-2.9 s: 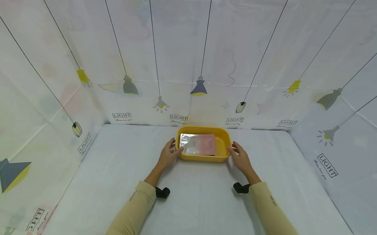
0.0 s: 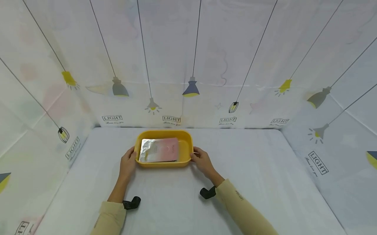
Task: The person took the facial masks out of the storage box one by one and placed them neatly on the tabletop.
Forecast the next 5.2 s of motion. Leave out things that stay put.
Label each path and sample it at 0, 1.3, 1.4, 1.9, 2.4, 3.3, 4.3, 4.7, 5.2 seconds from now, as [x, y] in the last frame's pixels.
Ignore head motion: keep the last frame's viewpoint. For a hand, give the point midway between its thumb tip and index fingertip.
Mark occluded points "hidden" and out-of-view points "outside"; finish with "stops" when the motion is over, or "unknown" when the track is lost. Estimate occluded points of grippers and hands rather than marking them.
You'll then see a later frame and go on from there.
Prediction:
yellow plastic storage box: [164, 149] [152, 150] stops
pink and silver facial mask packet: [158, 150] [158, 150] [158, 150] [158, 150] [158, 150] [149, 151] [146, 148] [146, 148] [151, 146]
left hand: [141, 148] [128, 149] stops
right hand: [196, 149] [183, 150] [183, 150] [184, 150] [188, 142] [170, 143] [164, 147] [166, 144] [169, 142]

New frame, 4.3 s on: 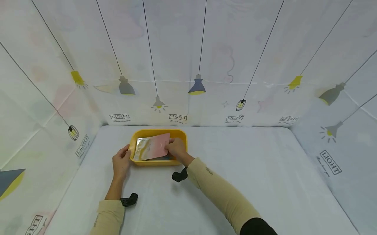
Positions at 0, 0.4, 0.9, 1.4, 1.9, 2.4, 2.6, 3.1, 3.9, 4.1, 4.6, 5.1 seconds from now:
pink and silver facial mask packet: [152, 147] [152, 146] [157, 144] [159, 144] [163, 141] [170, 137] [175, 135] [188, 133] [208, 130] [210, 131] [214, 137] [213, 139]
right hand: [171, 145] [172, 143] [175, 141] [177, 140] [183, 138] [191, 133] [195, 132] [209, 130] [227, 129] [230, 130] [232, 135] [232, 138]

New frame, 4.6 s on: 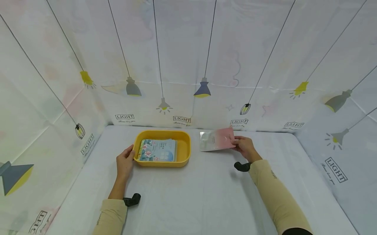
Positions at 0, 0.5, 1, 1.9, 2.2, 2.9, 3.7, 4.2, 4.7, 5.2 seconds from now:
right hand: [236, 139] [236, 142] [237, 142] [231, 135] [224, 132] [202, 131] [179, 145] [176, 145] [171, 145] [174, 142]

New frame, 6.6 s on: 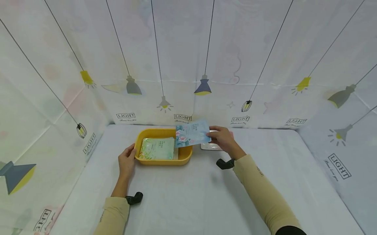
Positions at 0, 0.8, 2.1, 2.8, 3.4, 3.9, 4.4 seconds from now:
blue floral facial mask packet: [193, 134] [205, 134] [232, 132] [243, 133] [250, 138] [250, 140] [253, 143]
right hand: [211, 131] [224, 130] [250, 129] [262, 130] [268, 135] [269, 140] [272, 143]

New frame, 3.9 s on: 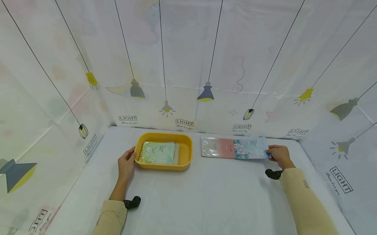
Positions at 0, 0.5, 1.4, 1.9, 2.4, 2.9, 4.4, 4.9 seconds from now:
right hand: [270, 148] [273, 152] [271, 156] [268, 152] [252, 145] [235, 139] [184, 138] [177, 147]

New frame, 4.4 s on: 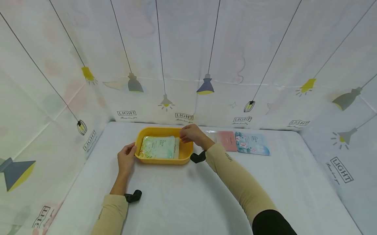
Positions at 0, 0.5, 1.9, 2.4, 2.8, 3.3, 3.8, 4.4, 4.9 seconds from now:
green floral facial mask packet: [158, 148] [158, 148] [157, 145] [161, 142] [164, 139] [173, 138] [183, 137] [202, 141] [211, 146]
right hand: [184, 132] [178, 142] [173, 139] [178, 136] [182, 133] [192, 133] [203, 133] [219, 136] [230, 143]

